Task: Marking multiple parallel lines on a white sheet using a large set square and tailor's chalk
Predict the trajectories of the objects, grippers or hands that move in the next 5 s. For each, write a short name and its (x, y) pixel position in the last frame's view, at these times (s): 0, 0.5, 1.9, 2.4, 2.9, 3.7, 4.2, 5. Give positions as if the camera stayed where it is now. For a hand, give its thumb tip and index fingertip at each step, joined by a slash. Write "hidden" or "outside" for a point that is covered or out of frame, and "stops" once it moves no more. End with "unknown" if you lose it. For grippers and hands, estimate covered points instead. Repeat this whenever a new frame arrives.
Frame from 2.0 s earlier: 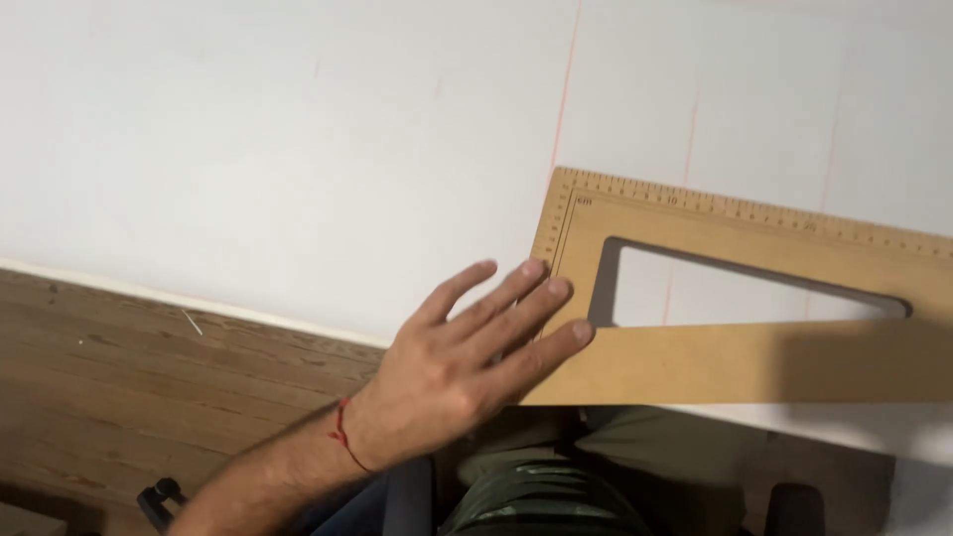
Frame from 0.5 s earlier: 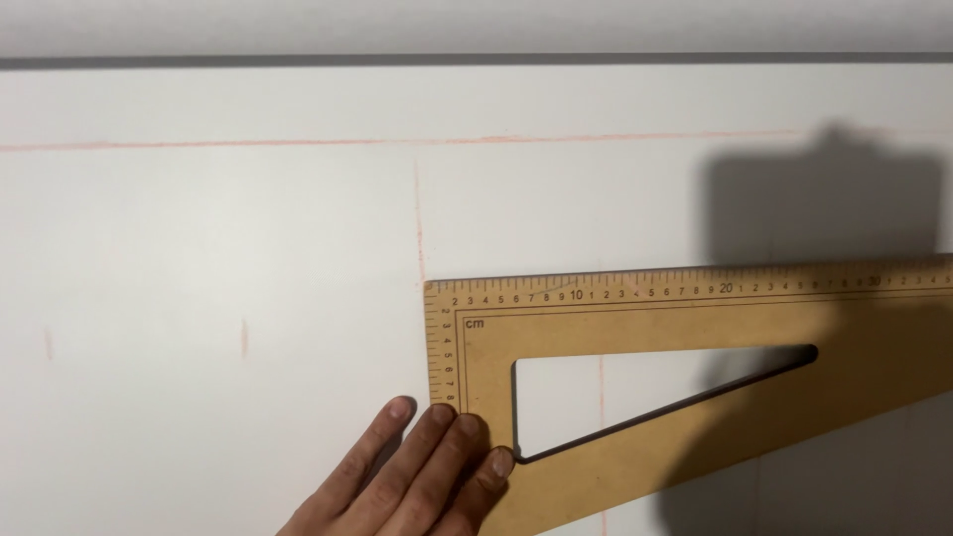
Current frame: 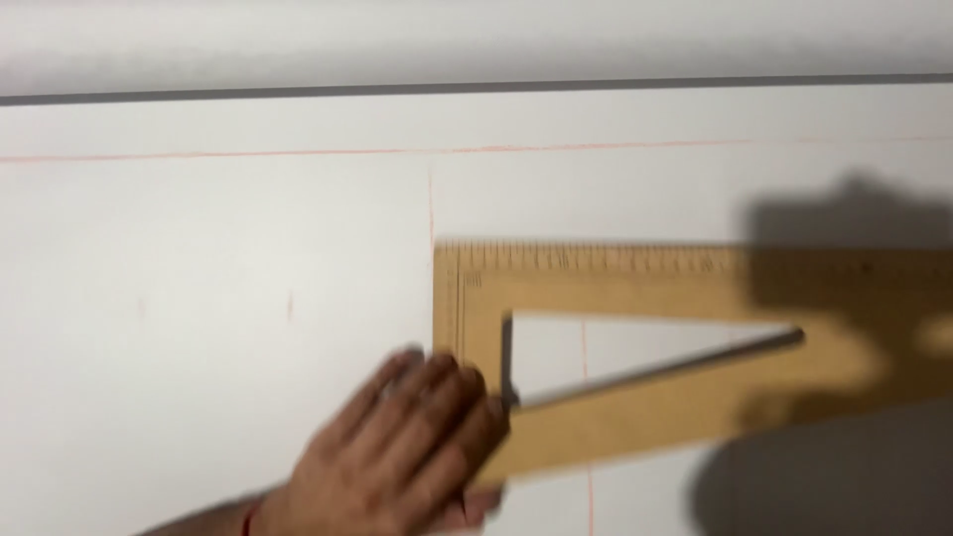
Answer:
large wooden set square: (837, 331) (602, 491) (497, 513) (492, 515) (493, 514) outside outside (506, 493)
red-orange tailor's chalk: hidden outside (574, 215) (575, 252) (577, 293) outside outside (663, 263)
left hand: (499, 470)/(495, 401) (438, 436)/(386, 345) (516, 440)/(460, 273) (516, 437)/(466, 287) (520, 441)/(462, 277) (401, 526)/(338, 360) outside/(335, 473) (527, 442)/(482, 276)

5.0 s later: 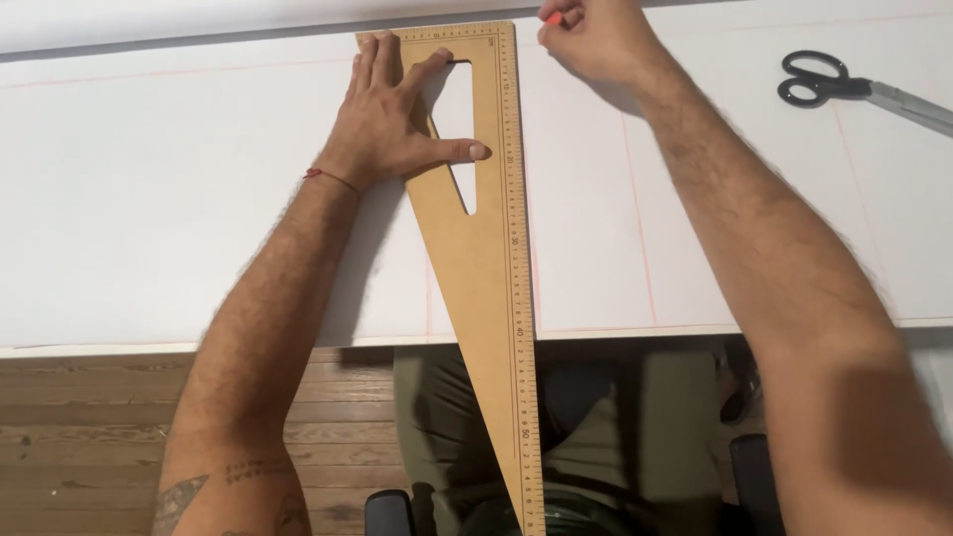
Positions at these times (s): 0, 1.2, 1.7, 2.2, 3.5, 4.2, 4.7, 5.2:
red-orange tailor's chalk: (554, 18) (521, 49) (511, 33) (530, 152) (935, 292) (932, 277) (830, 221) (783, 204)
left hand: (480, 154)/(445, 49) (485, 156)/(451, 56) (480, 159)/(446, 55) (480, 152)/(444, 48) (474, 259)/(445, 172) (489, 317)/(497, 301) (510, 320)/(519, 312) (502, 315)/(512, 302)
right hand: (544, 28)/(541, 22) (525, 32)/(534, 55) (506, 35)/(509, 54) (523, 161)/(523, 171) outside/(904, 310) (926, 275)/outside (827, 220)/(850, 203) (779, 202)/(800, 183)

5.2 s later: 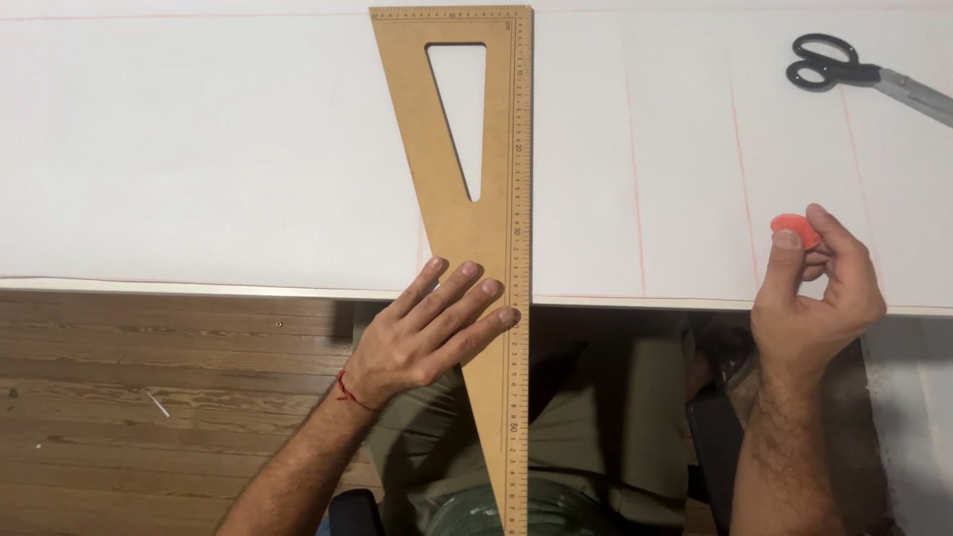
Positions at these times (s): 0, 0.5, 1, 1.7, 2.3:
large wooden set square: (476, 222) (476, 221) (475, 219) (219, 225) (340, 270)
red-orange tailor's chalk: (794, 231) (795, 230) (803, 226) (651, 224) (669, 262)
left hand: (498, 321)/(511, 310) (497, 316)/(509, 309) (496, 313)/(508, 306) (294, 290)/(292, 292) (359, 345)/(357, 343)
right hand: (791, 229)/(813, 211) (792, 229)/(816, 210) (798, 225)/(829, 202) (641, 233)/(655, 198) (656, 270)/(669, 264)

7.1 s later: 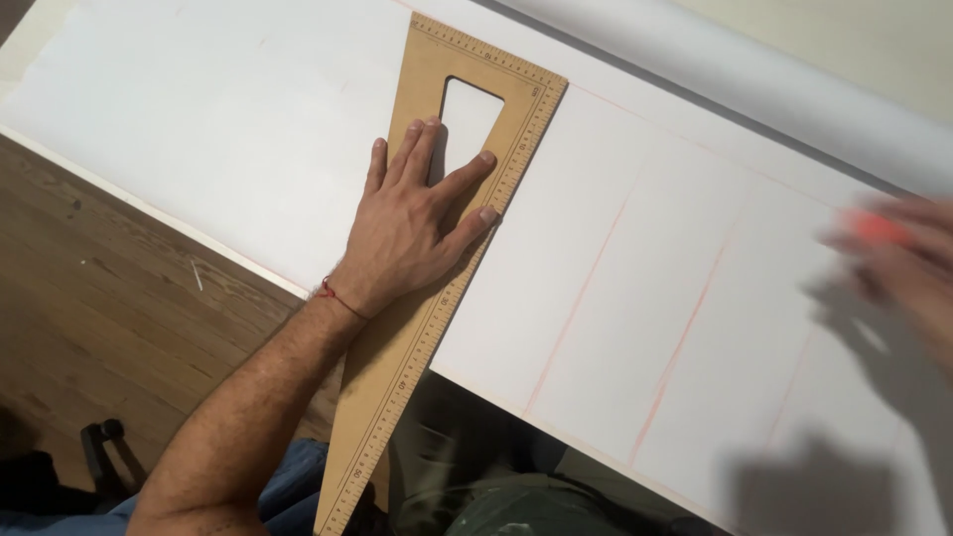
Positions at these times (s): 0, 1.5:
large wooden set square: (429, 256) (417, 273)
red-orange tailor's chalk: (876, 228) (416, 387)
left hand: (493, 212)/(492, 153) (466, 200)/(481, 157)
right hand: (860, 227)/(857, 218) (408, 403)/(416, 392)

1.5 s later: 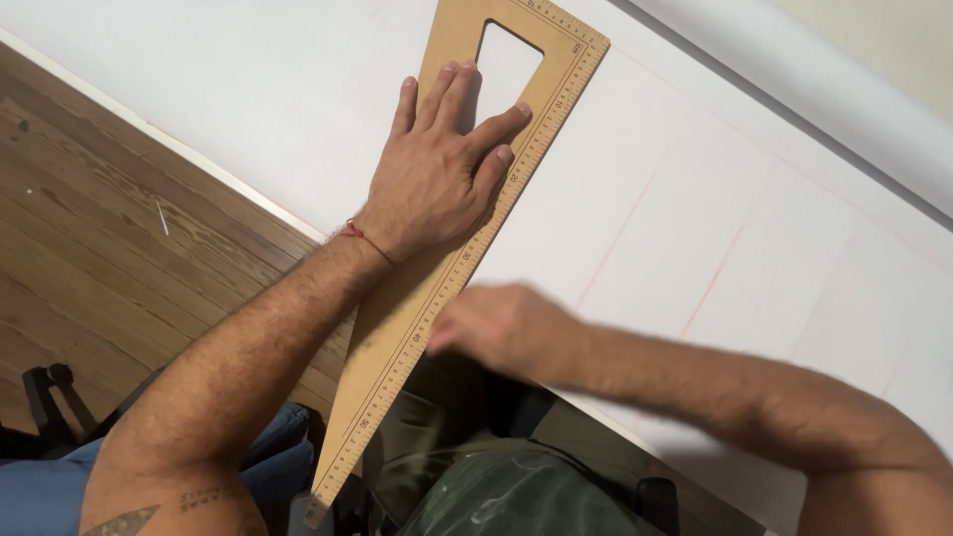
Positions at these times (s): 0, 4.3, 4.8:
large wooden set square: (447, 223) (451, 202) (450, 200)
left hand: (509, 149)/(526, 107) (522, 177)/(514, 106) (522, 175)/(515, 109)

